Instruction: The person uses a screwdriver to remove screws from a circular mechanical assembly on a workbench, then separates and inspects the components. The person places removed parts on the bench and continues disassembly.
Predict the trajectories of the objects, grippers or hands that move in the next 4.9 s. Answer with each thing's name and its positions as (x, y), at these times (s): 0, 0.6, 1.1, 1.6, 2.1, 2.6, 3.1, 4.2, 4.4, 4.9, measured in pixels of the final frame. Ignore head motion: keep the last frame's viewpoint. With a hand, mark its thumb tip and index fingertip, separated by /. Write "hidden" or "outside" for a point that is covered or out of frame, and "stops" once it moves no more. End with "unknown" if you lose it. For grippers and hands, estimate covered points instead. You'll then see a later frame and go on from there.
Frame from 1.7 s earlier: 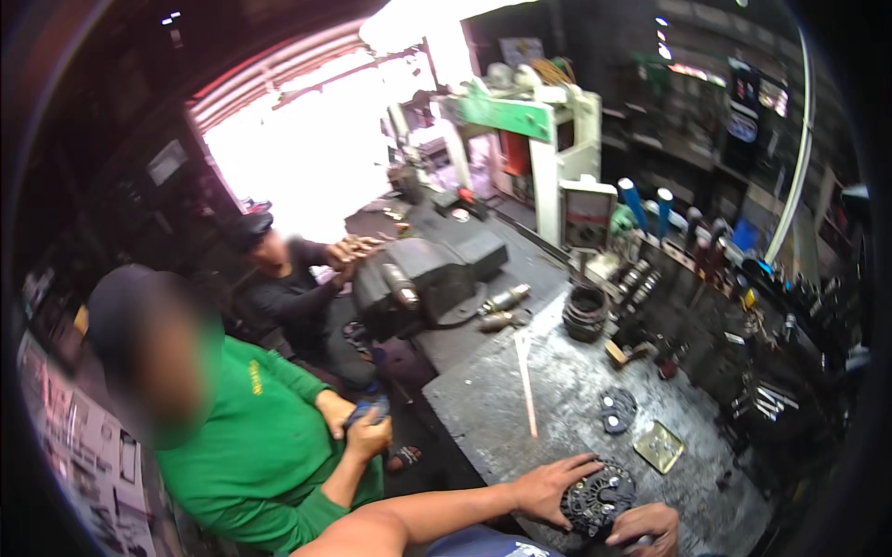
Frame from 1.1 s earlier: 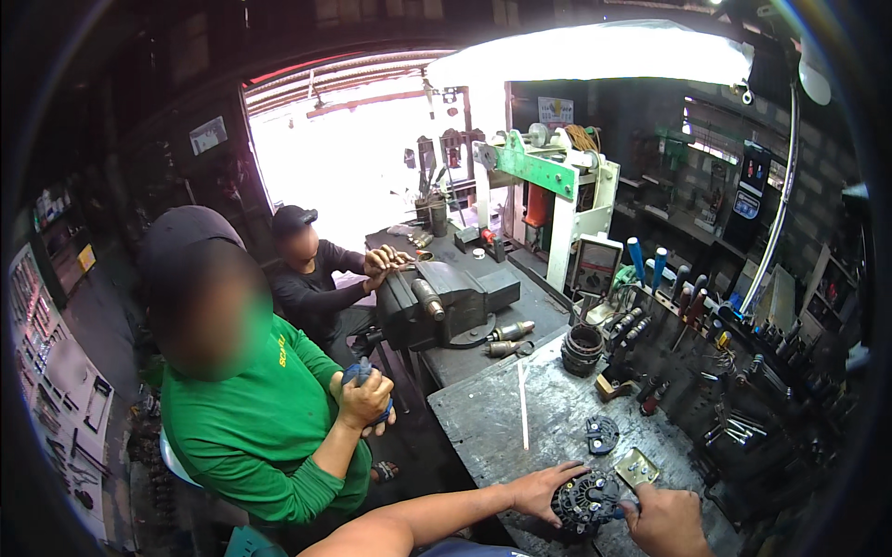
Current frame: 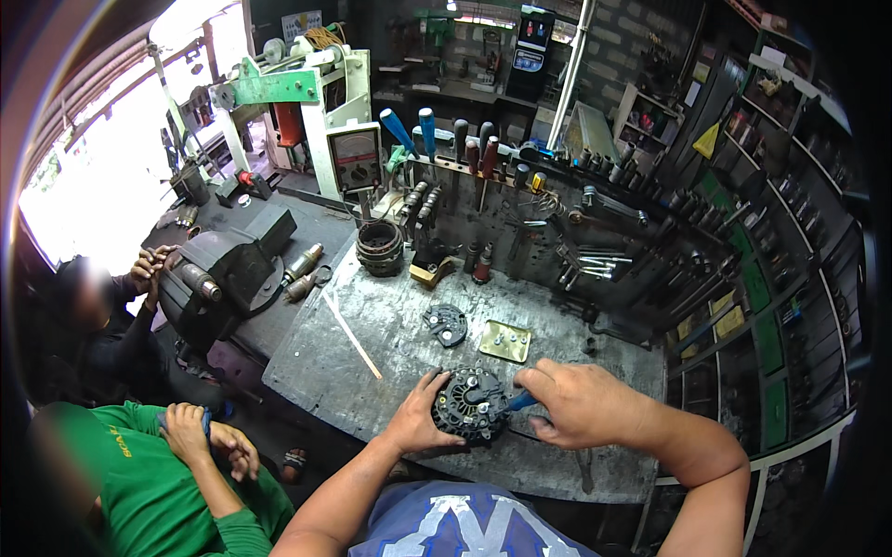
right hand: (519, 418)/(516, 380) (524, 418)/(526, 378) (530, 417)/(523, 377) (540, 420)/(534, 390) (517, 424)/(531, 384) (518, 407)/(526, 381) (530, 414)/(534, 387) (563, 399)/(550, 375) (553, 408)/(537, 385) (547, 410)/(533, 381)

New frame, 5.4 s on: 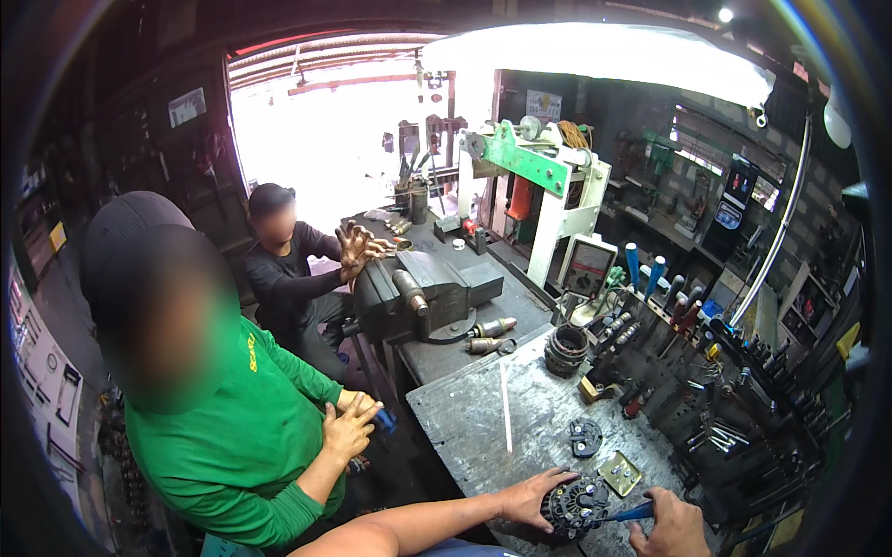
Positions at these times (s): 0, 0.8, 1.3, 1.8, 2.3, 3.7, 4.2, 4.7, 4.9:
blue-handled screwdriver: (634, 512) (633, 516) (635, 515) (631, 520) (634, 517) (630, 531) (643, 543) (633, 550) outside
right hand: (642, 524)/(647, 493) (640, 526)/(646, 496) (639, 528)/(649, 497) (642, 532)/(644, 505) (648, 525)/(652, 501) (620, 537)/(628, 522) (633, 541)/(638, 531) (626, 550)/(632, 543) (628, 555)/(635, 548)

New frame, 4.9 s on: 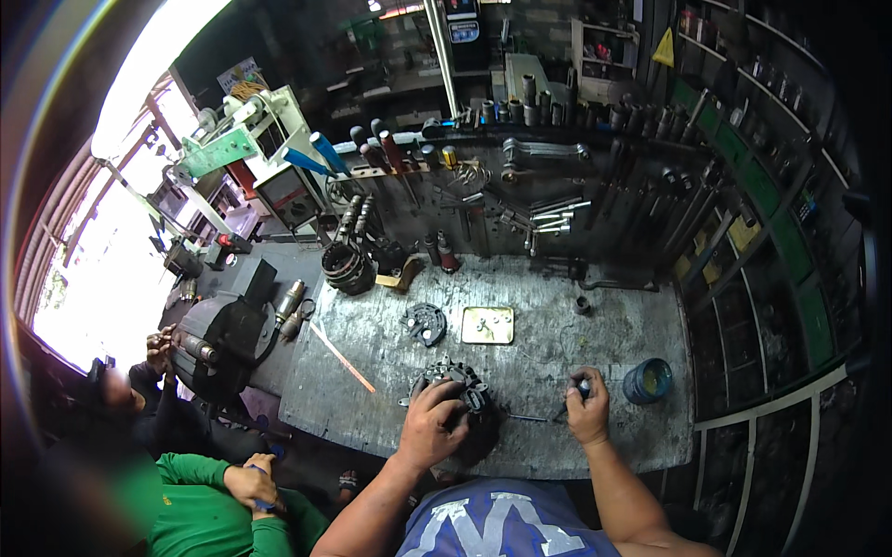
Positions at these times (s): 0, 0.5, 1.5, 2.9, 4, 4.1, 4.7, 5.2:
blue-handled screwdriver: (578, 390) (581, 388) (564, 399) (559, 384) stops
left hand: (463, 416)/(461, 405) (466, 417)/(464, 406) (471, 415)/(465, 406) (480, 403)/(472, 396) stops
right hand: (570, 389)/(571, 378) (574, 387)/(573, 374) (555, 402)/(555, 385) (547, 391)/(545, 374) stops

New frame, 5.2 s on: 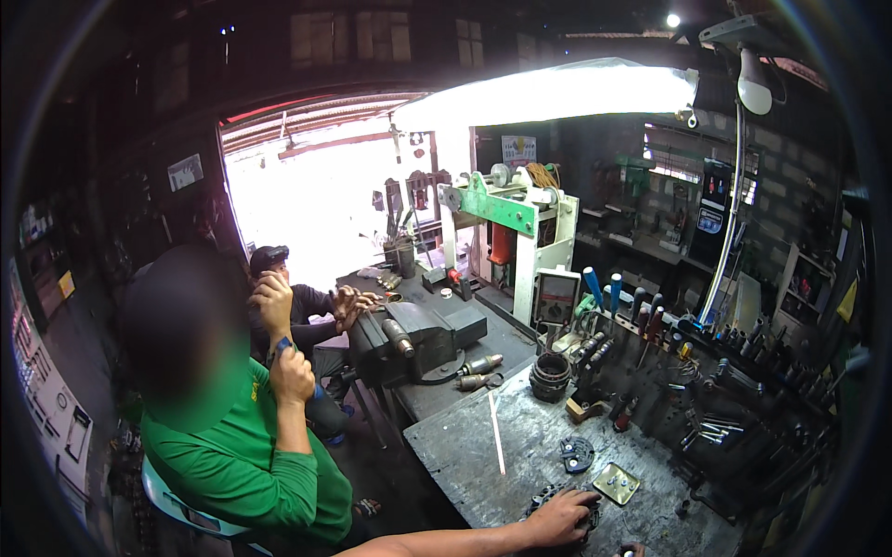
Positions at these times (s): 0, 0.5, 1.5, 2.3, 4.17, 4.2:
blue-handled screwdriver: (629, 553) hidden hidden hidden outside outside
right hand: (614, 554)/(623, 542) (619, 555)/(627, 541) (617, 552)/(627, 539) (617, 551)/(625, 540) outside/(585, 555) outside/(585, 556)

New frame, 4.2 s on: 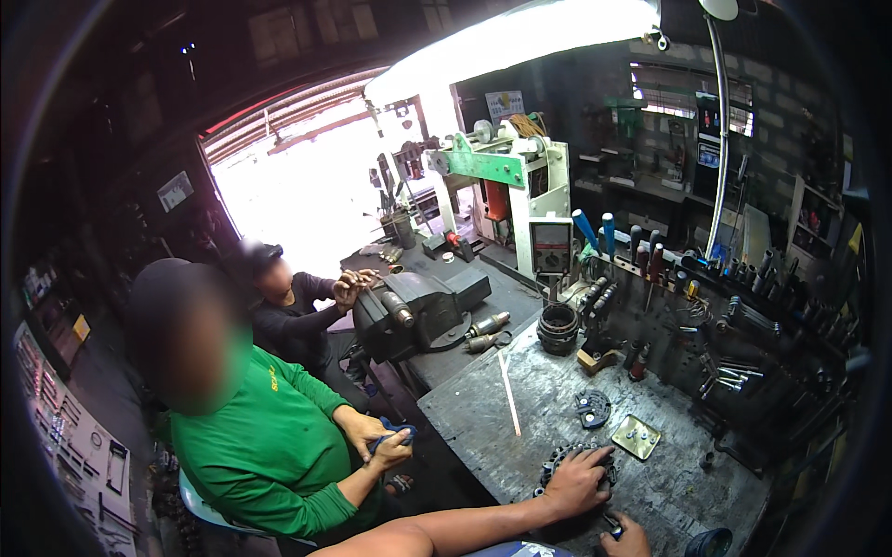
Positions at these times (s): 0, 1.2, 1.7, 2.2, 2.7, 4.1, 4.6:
blue-handled screwdriver: (613, 526) (603, 521) (649, 443) (661, 508) (660, 472) (631, 469) (625, 449)
left hand: (602, 489)/(596, 477) (587, 511)/(589, 503) (566, 508)/(567, 448) (549, 503)/(570, 444) (564, 507)/(586, 461) (563, 507)/(593, 470) (557, 508)/(593, 473)
right hand: (601, 535)/(608, 517) (588, 517)/(598, 504) (645, 442)/(652, 436) (652, 500)/(651, 496) (668, 464)/(659, 458) (628, 464)/(619, 478) (623, 445)/(611, 451)

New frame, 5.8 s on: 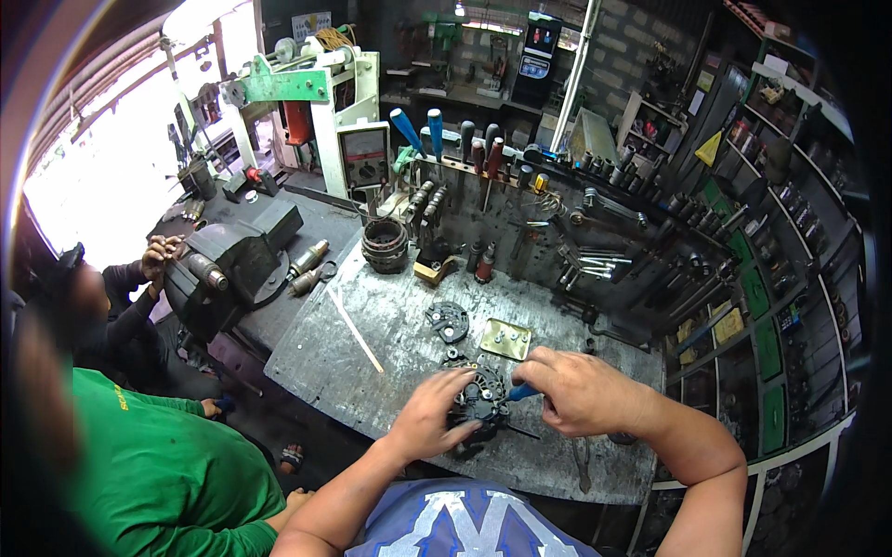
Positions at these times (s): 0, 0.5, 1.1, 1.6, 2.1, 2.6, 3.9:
left hand: (473, 425)/(469, 373) (515, 406)/(514, 382) (491, 393)/(475, 372) (453, 433)/(446, 413) (451, 432)/(446, 413) (440, 441)/(437, 416) (421, 431)/(416, 414)
right hand: (524, 409)/(521, 374) (517, 409)/(522, 377) (525, 394)/(516, 358) (550, 394)/(545, 369) (540, 400)/(539, 379) (559, 405)/(544, 372) (529, 415)/(532, 374)

